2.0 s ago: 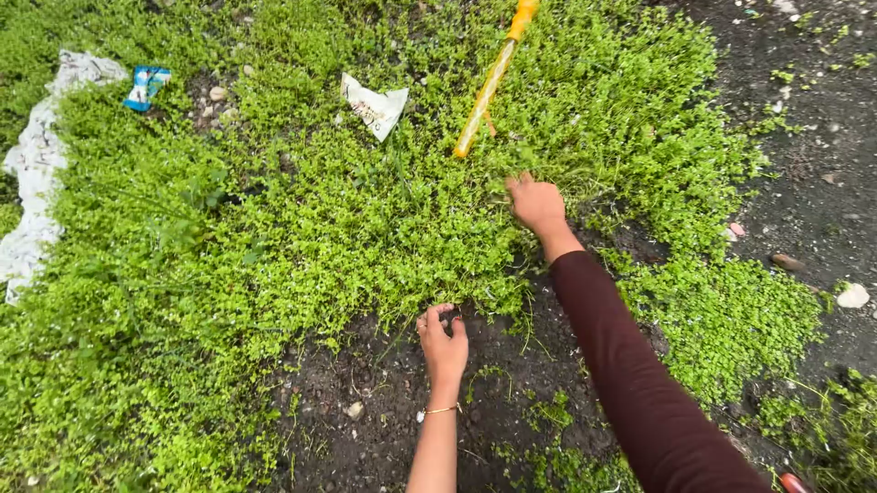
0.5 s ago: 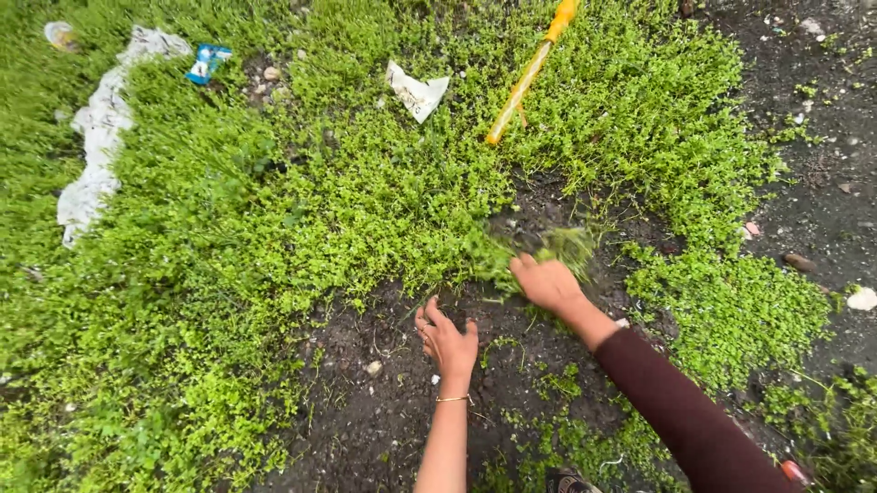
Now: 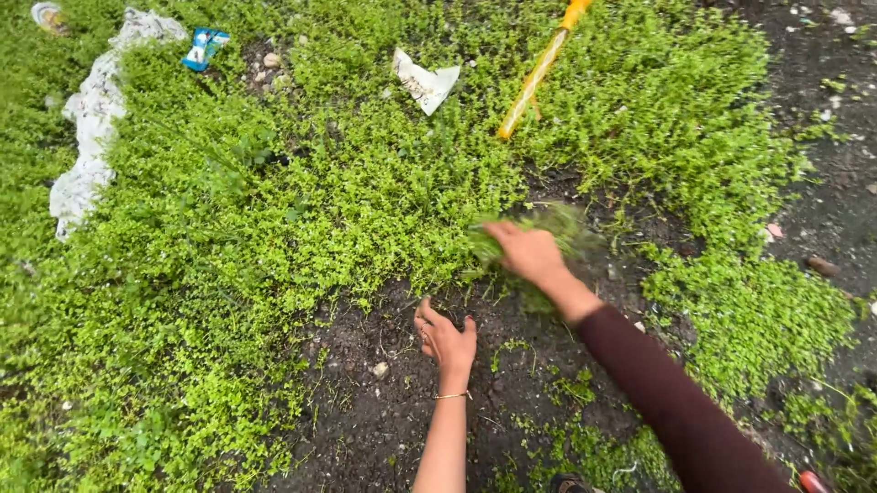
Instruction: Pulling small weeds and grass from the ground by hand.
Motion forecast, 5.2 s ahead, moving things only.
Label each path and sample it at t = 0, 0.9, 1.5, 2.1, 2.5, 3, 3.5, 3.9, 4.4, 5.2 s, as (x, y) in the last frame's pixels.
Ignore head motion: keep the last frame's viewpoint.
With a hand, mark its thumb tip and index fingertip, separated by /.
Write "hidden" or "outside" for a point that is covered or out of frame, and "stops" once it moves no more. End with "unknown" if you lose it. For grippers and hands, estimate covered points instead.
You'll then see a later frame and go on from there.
clump of green weeds: (543, 244) (568, 296) outside outside hidden hidden hidden hidden hidden hidden
clump of green weeds: hidden hidden hidden hidden hidden hidden (527, 280) (509, 295) (485, 296) (483, 274)
left hand: (470, 319)/(423, 297) (488, 286)/(492, 273) (823, 428)/(814, 410) (754, 416)/(754, 381) (662, 381)/(658, 364) (640, 368)/(636, 353) (499, 346)/(496, 329) (378, 384)/(382, 378) (413, 324)/(410, 302) (405, 335)/(405, 319)
right hand: (499, 263)/(488, 222) (569, 319)/(567, 283) outside (730, 284)/(767, 252) (691, 266)/(700, 268) (715, 351)/(724, 354) (516, 286)/(528, 253) (515, 310)/(520, 297) (482, 307)/(486, 291) (494, 275)/(483, 271)

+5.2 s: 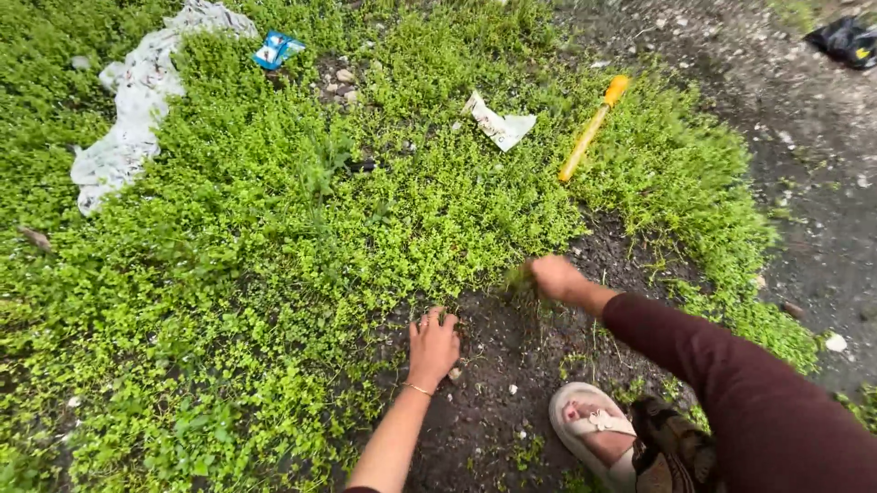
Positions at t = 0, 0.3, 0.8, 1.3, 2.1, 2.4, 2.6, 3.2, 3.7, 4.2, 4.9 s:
clump of green weeds: (523, 281) (570, 222) (532, 195) (536, 212) (514, 222) (552, 228) (571, 201) (575, 246) (577, 283) (660, 301) outside
small tuft of weeds: hidden hidden hidden hidden hidden (497, 229) (499, 241) (498, 280) (524, 326) (653, 297) hidden
left hand: (454, 337)/(453, 320) (458, 332)/(456, 318) (450, 376)/(451, 364) (477, 361)/(476, 346) (538, 272)/(484, 226) (541, 266)/(514, 219) (523, 254)/(518, 244) (521, 281)/(517, 281) (520, 333)/(522, 334) (667, 294)/(657, 298) (759, 309)/(762, 307)
right hand: (535, 282)/(523, 278) (579, 219)/(578, 202) (523, 216)/(529, 195) (540, 212)/(546, 217) (517, 245)/(516, 226) (561, 231)/(562, 211) (573, 202)/(583, 176) (564, 283)/(563, 241) (573, 298)/(576, 287) (636, 323)/(639, 299) outside

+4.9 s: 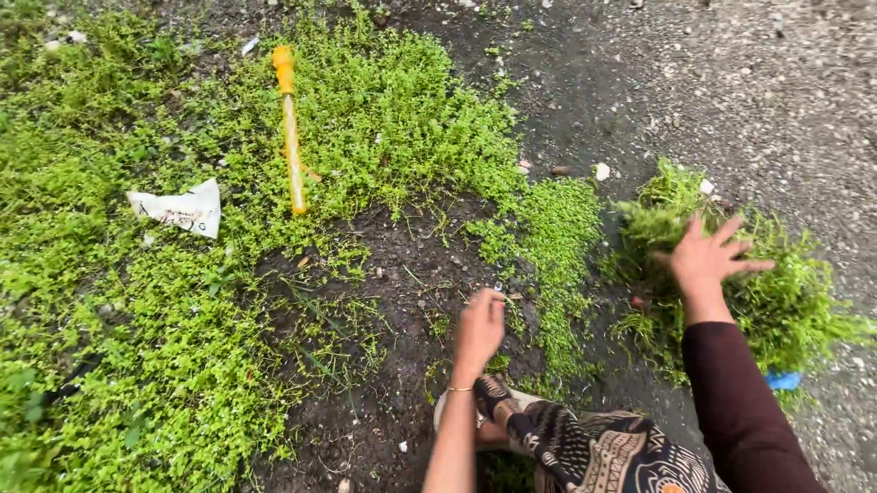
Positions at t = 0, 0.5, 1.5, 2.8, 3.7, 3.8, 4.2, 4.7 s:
clump of green weeds: hidden (487, 239) (492, 337) (477, 218) (429, 110) (420, 96) (414, 96) (464, 122)
left hand: (495, 301)/(497, 296) (441, 351)/(433, 342) (438, 365)/(420, 356) (362, 382)/(346, 374) (356, 318)/(360, 313) (350, 302)/(354, 298) (345, 279)/(347, 276) (345, 192)/(347, 193)
right hand: (651, 243)/(694, 206) (487, 266)/(481, 238) (500, 340)/(486, 341) (454, 246)/(460, 221) (400, 134)/(420, 89) (394, 131)/(409, 96) (411, 119)/(411, 112) (455, 141)/(460, 126)

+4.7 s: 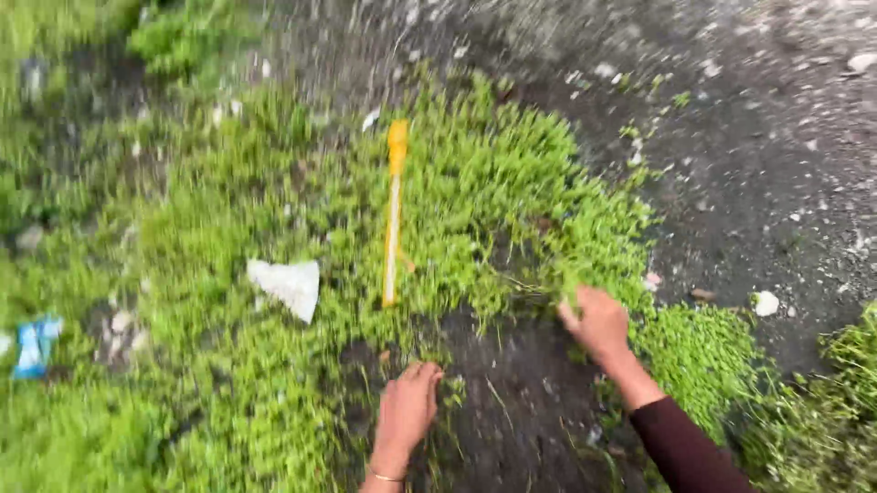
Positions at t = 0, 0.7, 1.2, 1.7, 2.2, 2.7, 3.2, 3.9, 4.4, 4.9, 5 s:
clump of green weeds: (573, 281) (552, 271) (609, 284) (588, 311) (731, 441) outside hidden hidden hidden hidden hidden
clump of green weeds: hidden hidden hidden hidden hidden hidden hidden (504, 303) (451, 298) (462, 313) (492, 323)
left hand: (426, 371)/(428, 367) (465, 324)/(473, 318) (488, 332)/(494, 327) (508, 324)/(505, 321) (716, 416)/(707, 415) (751, 399)/(752, 371) (583, 302)/(583, 291) (441, 352)/(425, 314) (428, 338)/(421, 315) (411, 340)/(410, 321) (410, 337)/(409, 320)
right hand: (559, 303)/(567, 283) (557, 269)/(563, 261) (597, 277)/(644, 257) (587, 319)/(606, 303) (708, 434)/(736, 420) outside (656, 357)/(671, 331) (539, 298)/(550, 298) (453, 327)/(444, 267) (476, 325)/(474, 312) (506, 340)/(503, 318)

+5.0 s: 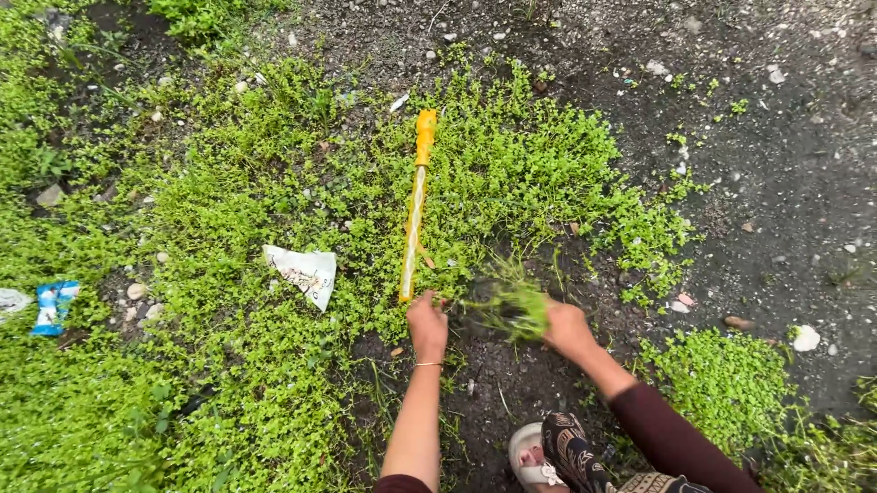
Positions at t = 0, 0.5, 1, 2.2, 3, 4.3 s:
clump of green weeds: (518, 304) (564, 217) (537, 183) (563, 206) (586, 202) (466, 227)
left hand: (434, 309)/(435, 292) (441, 281)/(433, 274) (444, 248)/(418, 232) (477, 241)/(468, 230) (505, 240)/(506, 237) (425, 272)/(414, 272)
right hand: (530, 323)/(530, 300) (572, 220)/(559, 185) (518, 170)/(526, 151) (571, 182)/(569, 184) (578, 200)/(584, 199) (462, 218)/(466, 215)

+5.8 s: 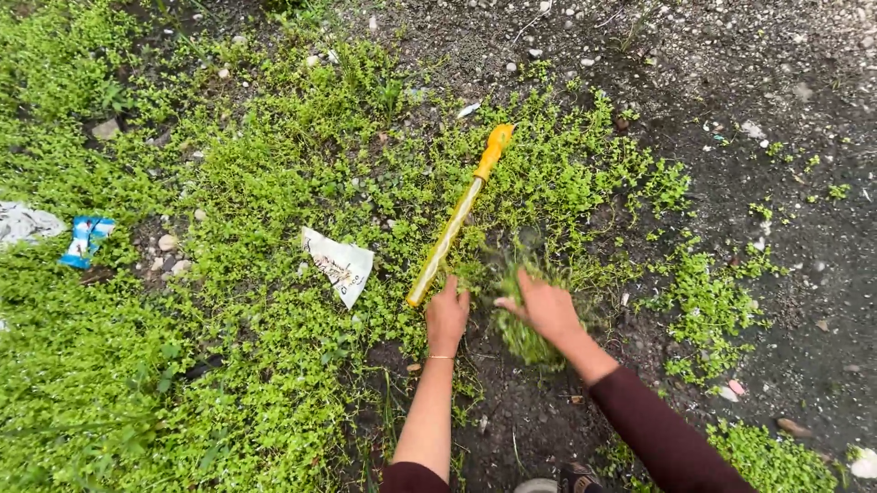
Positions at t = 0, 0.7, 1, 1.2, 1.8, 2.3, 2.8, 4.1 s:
yellow bubble wand tube: (460, 214) (460, 214) (460, 214) (460, 214) (460, 214) (460, 214) (474, 194) (428, 166)
clump of green weeds: (528, 308) (505, 312) (603, 374) (741, 455) outside hidden hidden hidden
small tuft of weeds: hidden hidden hidden hidden hidden (596, 271) (668, 245) (585, 236)
small orange stick: hidden (457, 272) (576, 314) (747, 370) hidden hidden hidden hidden
left hand: (467, 292)/(455, 276) (467, 297)/(465, 274) (578, 358)/(585, 331) (732, 429)/(745, 404) outside (603, 301)/(600, 300) (508, 230)/(495, 206) (506, 267)/(481, 254)
right hand: (497, 304)/(520, 265) (487, 292)/(490, 289) (586, 369)/(592, 349) (731, 438)/(741, 416) outside (591, 274)/(591, 250) (695, 233)/(685, 239) (570, 233)/(575, 229)

